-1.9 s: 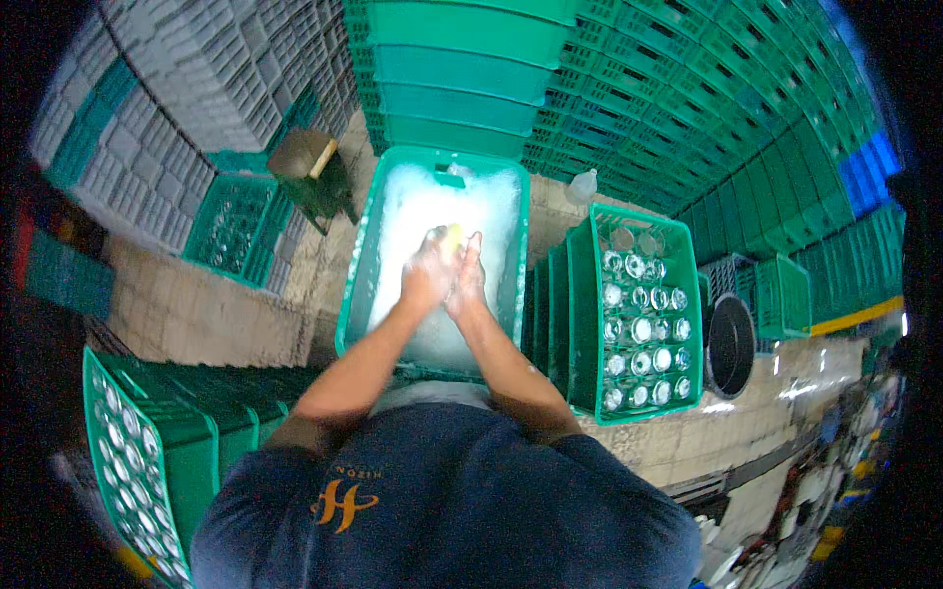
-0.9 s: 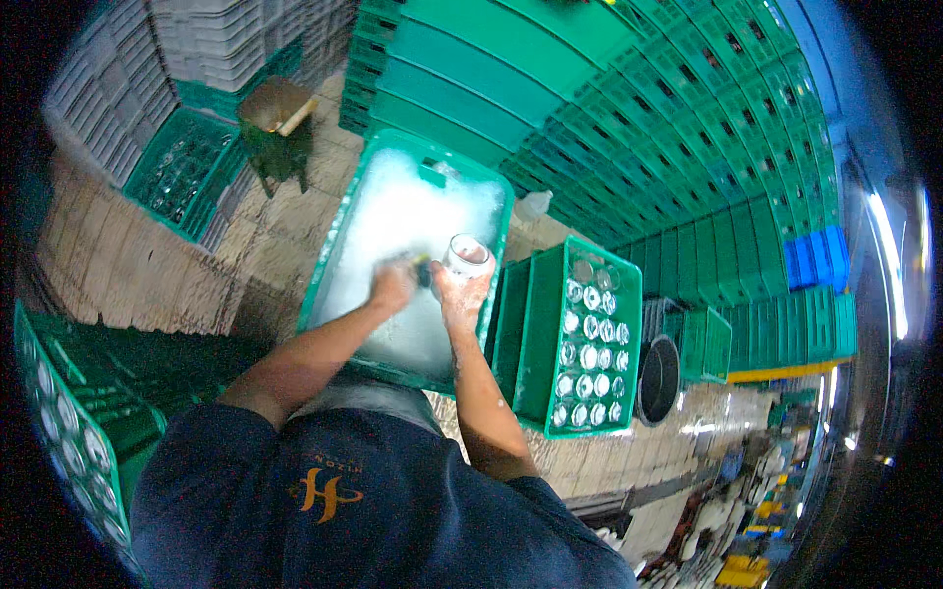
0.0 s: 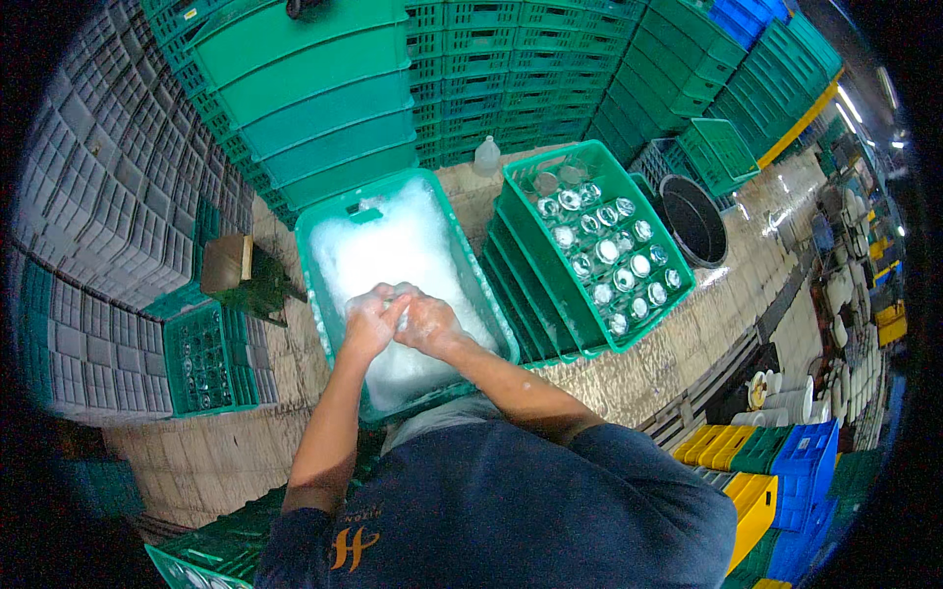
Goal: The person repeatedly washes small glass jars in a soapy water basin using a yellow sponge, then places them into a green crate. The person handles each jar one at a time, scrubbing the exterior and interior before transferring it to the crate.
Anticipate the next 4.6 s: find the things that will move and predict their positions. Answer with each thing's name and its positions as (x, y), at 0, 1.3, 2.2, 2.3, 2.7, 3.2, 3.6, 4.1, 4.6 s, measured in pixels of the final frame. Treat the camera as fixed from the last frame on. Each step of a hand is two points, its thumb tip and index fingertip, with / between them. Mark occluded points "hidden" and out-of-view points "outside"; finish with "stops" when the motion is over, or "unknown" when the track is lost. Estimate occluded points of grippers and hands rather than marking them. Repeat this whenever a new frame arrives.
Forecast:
yellow and green sponge: hidden (344, 280) (371, 382) (372, 383) (369, 384) (369, 383) (369, 383) (371, 380) (375, 353)
small clear glass jar: (401, 306) (377, 311) (618, 178) (613, 183) stops
small clear glass jar: hidden hidden (528, 192) (528, 192) (528, 192) (528, 192) (529, 183) (497, 112) (429, 190)
left hand: (397, 302)/(392, 288) (332, 268)/(341, 272) (348, 372)/(355, 380) (351, 373)/(357, 382) (349, 378)/(355, 386) (352, 376)/(355, 385) (354, 378)/(356, 388) (359, 374)/(360, 385) (367, 338)/(362, 345)
right hand: (396, 326)/(399, 299) (375, 324)/(369, 315) (613, 192)/(625, 181) (615, 194)/(622, 180) (608, 183)/(606, 174) (534, 200)/(537, 194) (529, 189)/(527, 189) (516, 111)/(514, 115) (449, 175)/(427, 182)

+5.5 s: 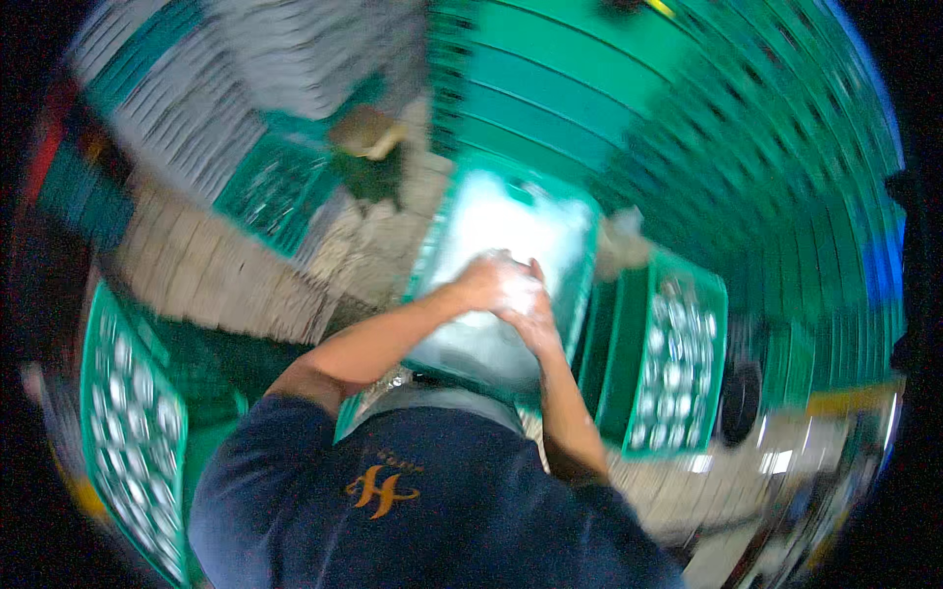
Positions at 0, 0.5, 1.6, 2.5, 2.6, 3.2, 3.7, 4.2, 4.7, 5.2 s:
yellow and green sponge: hidden hidden (533, 260) (530, 250) (533, 246) (530, 264) (519, 265) (511, 276) (478, 272) (496, 272)
small clear glass jar: (514, 286) (519, 287) (518, 299) (521, 276) (518, 276) (526, 273) (519, 281) (515, 295) (513, 322) (542, 314)
left hand: (517, 298)/(530, 291) (542, 288)/(534, 279) (531, 323)/(530, 272) (513, 312)/(531, 265) (517, 313)/(533, 263) (531, 311)/(534, 265) (516, 299)/(523, 267) (508, 307)/(510, 287) (486, 250)/(476, 257) (493, 290)/(490, 275)
right hand: (495, 309)/(520, 259) (522, 293)/(538, 242) (540, 238)/(532, 239) (533, 231)/(530, 226) (529, 231)/(527, 227) (546, 229)/(537, 227) (522, 240)/(518, 239) (521, 261)/(514, 255) (491, 327)/(513, 299) (561, 300)/(551, 298)

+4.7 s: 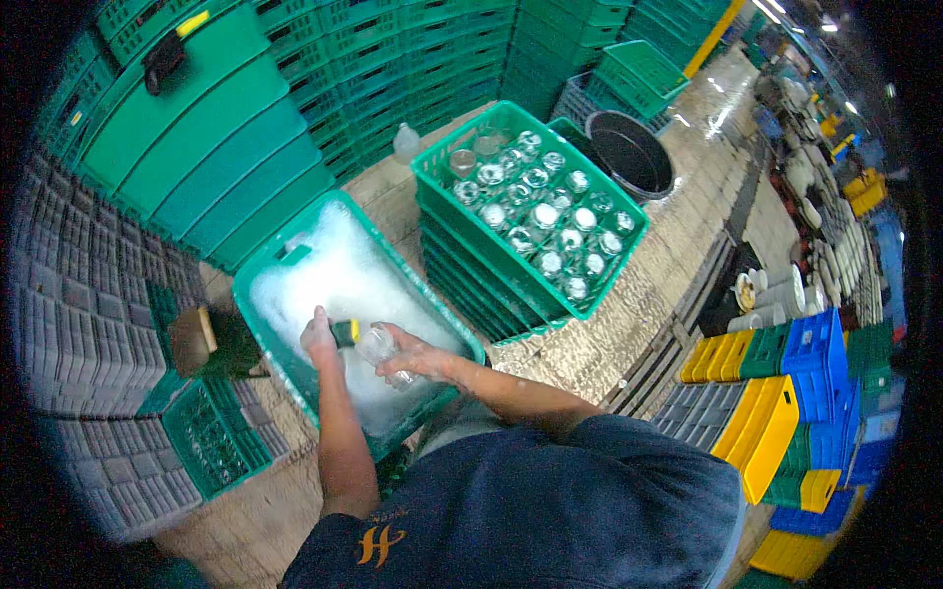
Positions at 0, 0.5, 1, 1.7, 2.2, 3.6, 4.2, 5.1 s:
yellow and green sponge: (343, 333) (348, 320) (311, 330) hidden hidden (371, 345) (342, 307) (316, 315)
small clear glass jar: (383, 353) (394, 317) (342, 341) (345, 345) (347, 347) (349, 303) (393, 302) (335, 330)
left hand: (327, 314)/(329, 326) (362, 334)/(349, 326) (321, 333)/(298, 324) (365, 305)/(357, 309) (323, 320)/(313, 324) (365, 336)/(366, 332) (354, 316)/(352, 306) (314, 292)/(317, 306)
right hand: (381, 372)/(372, 329) (396, 289)/(395, 290) (328, 293)/(303, 320) (309, 372)/(304, 391) (305, 417)/(306, 434) (348, 333)/(344, 288) (383, 324)/(392, 294) (335, 353)/(329, 344)

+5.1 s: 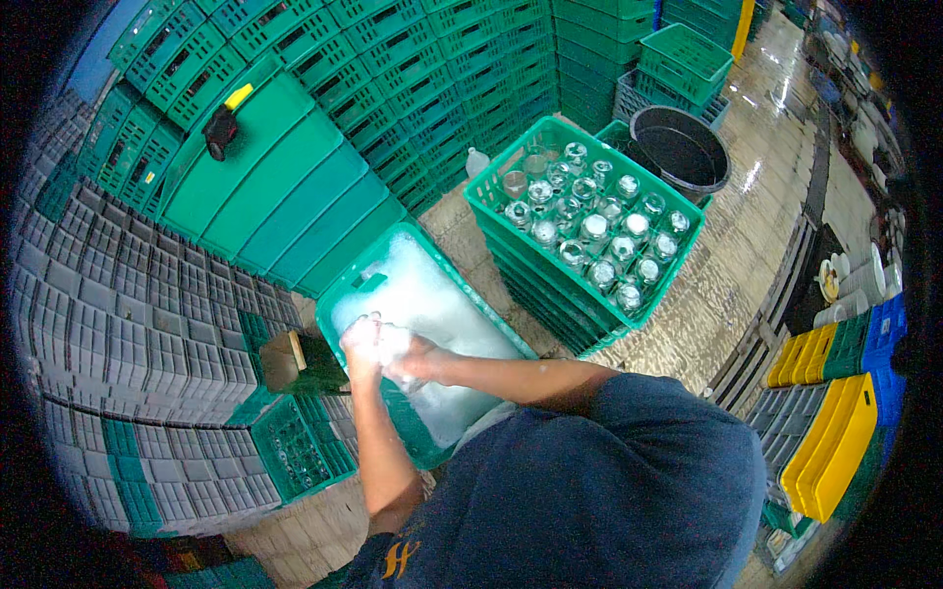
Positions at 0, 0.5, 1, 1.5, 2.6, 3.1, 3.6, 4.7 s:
yellow and green sponge: (380, 340) (382, 342) (396, 339) (362, 340) hidden (410, 306) (482, 199) (522, 243)
small clear glass jar: (398, 353) (403, 364) (412, 359) (412, 339) (480, 313) (506, 293) (536, 273) (559, 254)
left hand: (377, 320)/(381, 332) (368, 322)/(379, 329) (390, 327)/(388, 340) (330, 339)/(351, 326) (432, 404)/(429, 400) (405, 314)/(405, 295) (473, 203)/(479, 200) (515, 249)/(512, 243)
right hand: (397, 373)/(393, 365) (390, 357)/(384, 366) (396, 378)/(391, 373) (414, 373)/(401, 327) (481, 346)/(474, 311) (509, 319)/(500, 290) (538, 294)/(534, 269) (550, 247)/(551, 237)

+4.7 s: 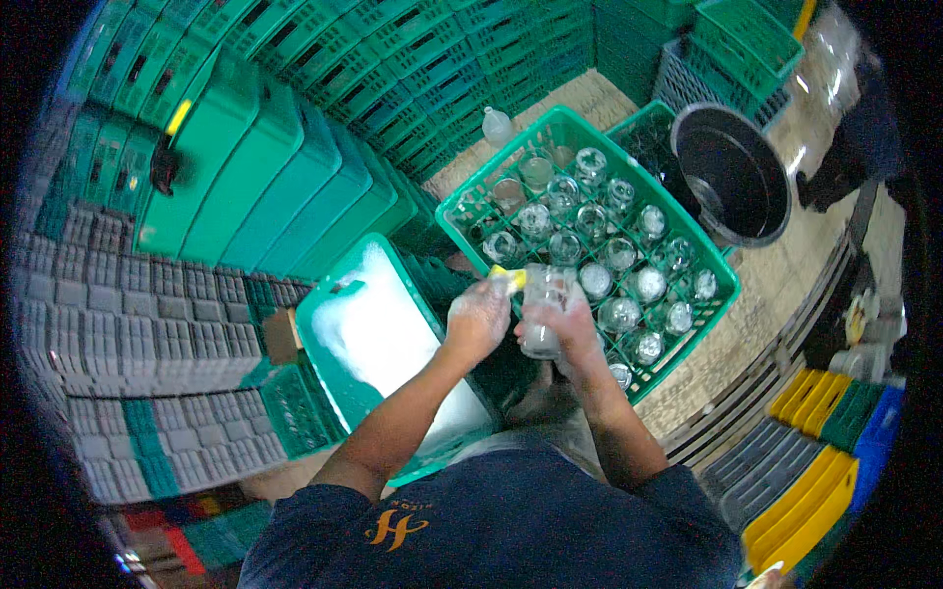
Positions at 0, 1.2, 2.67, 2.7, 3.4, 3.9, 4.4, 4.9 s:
yellow and green sponge: (507, 278) (508, 263) (723, 296) (716, 306) (439, 364) (431, 405) (425, 439) (423, 435)
small clear glass jar: (544, 311) (471, 221) stops
left hand: (497, 286)/(495, 276) (510, 281)/(507, 271) (716, 308)/(713, 305) (708, 319)/(707, 316) (440, 374)/(440, 367) (459, 385)/(460, 379) (423, 444)/(419, 435) (419, 441)/(414, 432)
right hand: (530, 309)/(540, 283) (509, 216)/(513, 199) (674, 401)/(679, 390) (679, 396)/(683, 384) (635, 364)/(635, 351) (555, 327)/(557, 306) (519, 188)/(517, 181) (519, 195)/(522, 188)

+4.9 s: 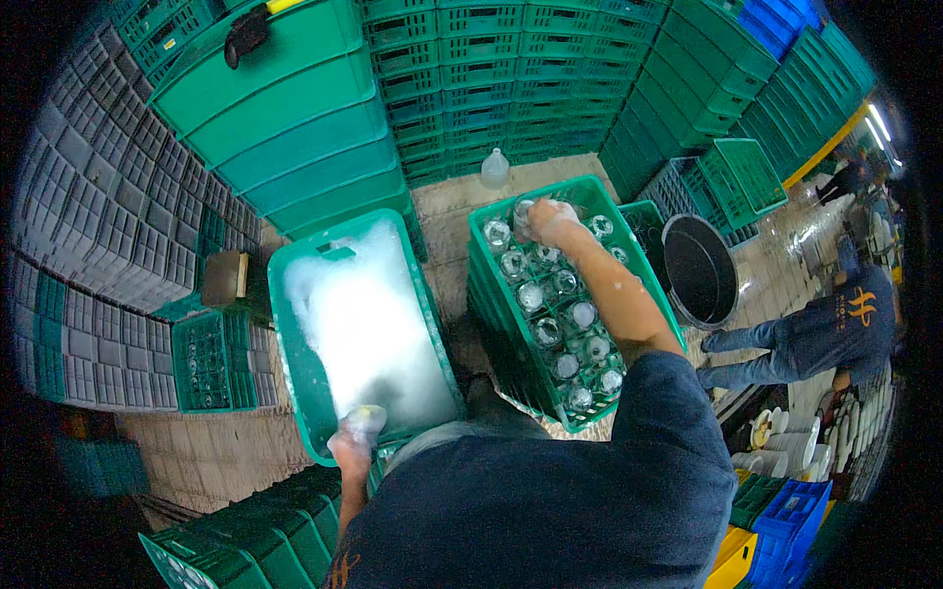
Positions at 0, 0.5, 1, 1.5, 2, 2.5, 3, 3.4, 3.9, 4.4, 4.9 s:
yellow and green sponge: (365, 421) (371, 380) (438, 429) (464, 469) (356, 351) (378, 351) (364, 343) (348, 301) (347, 308) (346, 314) (351, 335)
small clear glass jar: (526, 218) (517, 294) (469, 447) (499, 450) (491, 446) (452, 379) (391, 359) (383, 341) (391, 359) (371, 338) (378, 354)
left hand: (360, 426)/(356, 416) (364, 383)/(370, 365) (445, 426)/(462, 423) (479, 470)/(473, 457) (372, 361)/(367, 349) (392, 366)/(390, 351) (363, 334)/(356, 316) (360, 304)/(362, 297) (383, 374)/(381, 369) (354, 327)/(352, 309) (350, 336)/(348, 319)
right hand: (535, 230)/(538, 226) (515, 320)/(534, 317) (460, 451)/(479, 433) (524, 425)/(494, 437) (530, 424)/(492, 416) (494, 357)/(457, 347) (405, 315)/(364, 319) (400, 303)/(362, 309) (382, 339)/(382, 335) (369, 313)/(365, 306) (381, 302)/(343, 304)

